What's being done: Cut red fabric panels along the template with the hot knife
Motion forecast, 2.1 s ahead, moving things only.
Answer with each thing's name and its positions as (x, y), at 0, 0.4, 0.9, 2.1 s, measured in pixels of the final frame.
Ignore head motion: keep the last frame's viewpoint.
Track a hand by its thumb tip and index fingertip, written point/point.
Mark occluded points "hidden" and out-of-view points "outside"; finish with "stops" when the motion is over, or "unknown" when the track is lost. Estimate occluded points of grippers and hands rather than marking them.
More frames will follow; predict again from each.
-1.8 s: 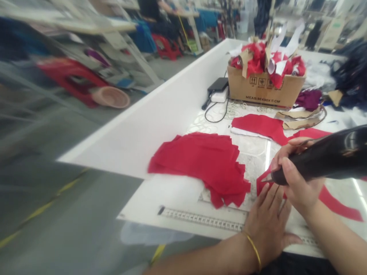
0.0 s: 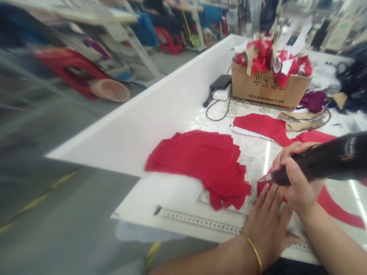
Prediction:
black electric hot knife: (324, 161) (324, 183) (326, 189) outside
left hand: (304, 244)/(290, 197) (310, 259)/(294, 210) (304, 251)/(292, 209) (264, 242)/(274, 229)
right hand: (283, 158)/(295, 154) (288, 174)/(299, 167) (288, 181)/(298, 177) (348, 167)/(359, 159)

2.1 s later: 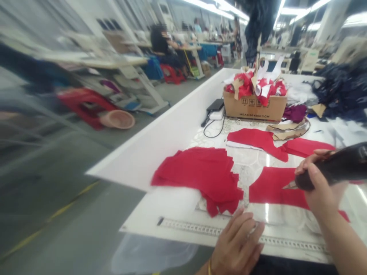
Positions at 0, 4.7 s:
black electric hot knife: (334, 168) (329, 156)
left hand: (255, 240)/(263, 227) (280, 237)/(278, 218)
right hand: (307, 162)/(315, 155) (299, 153)/(302, 148)

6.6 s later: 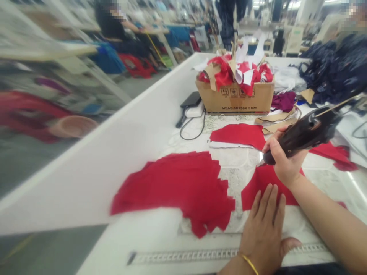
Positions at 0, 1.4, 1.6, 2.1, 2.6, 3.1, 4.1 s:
black electric hot knife: (301, 135) (293, 152) (293, 152) (285, 158) (314, 137) (314, 136) (342, 134)
left hand: (303, 246)/(282, 196) (299, 231)/(278, 197) (297, 230)/(277, 198) (285, 223)/(274, 201) unknown
right hand: (268, 138)/(277, 133) (257, 157)/(267, 145) (256, 159)/(265, 146) (255, 157)/(265, 148) (284, 137)/(294, 130) (287, 135)/(295, 127) (311, 131)/(320, 126)

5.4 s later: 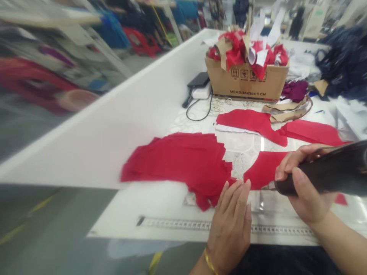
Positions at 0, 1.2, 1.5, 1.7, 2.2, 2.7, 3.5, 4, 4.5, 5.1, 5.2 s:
black electric hot knife: (330, 172) (365, 180) outside outside outside outside outside outside stops
red fabric panel: (270, 168) (270, 168) (270, 168) (270, 168) (270, 168) (270, 168) (270, 168) (288, 175) (249, 163) (188, 156) (188, 156)
left hand: (244, 205)/(252, 181) (245, 203)/(252, 181) (247, 201)/(256, 180) (247, 200)/(256, 181) (246, 200)/(257, 183) (246, 199)/(257, 183) (246, 182)/(248, 175) (249, 175)/(248, 174) (216, 138)/(218, 138) (169, 161)/(173, 153) (173, 164)/(175, 155)
right hand: (287, 169)/(300, 152) (347, 168)/(360, 159) (349, 167)/(362, 163) outside outside outside outside (330, 200)/(333, 199) (299, 176)/(303, 175) (265, 181)/(268, 182) (280, 168)/(282, 170)

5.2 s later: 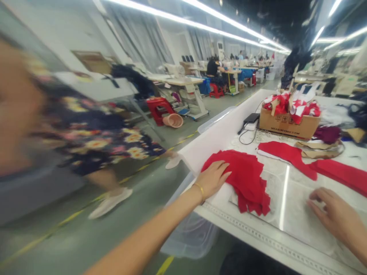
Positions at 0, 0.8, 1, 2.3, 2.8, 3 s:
red fabric panel: (343, 172) (343, 172) (347, 174) (339, 192) (323, 202) (322, 203)
left hand: (226, 170)/(227, 165) (303, 174)/(309, 172) (314, 171)/(318, 171) (299, 207)/(321, 206) (289, 219)/(307, 208) (288, 218)/(301, 207)
right hand: (309, 197)/(311, 201) (366, 194)/(363, 186) (366, 195)/(359, 191) outside (358, 222)/(355, 200) (362, 233)/(353, 205)

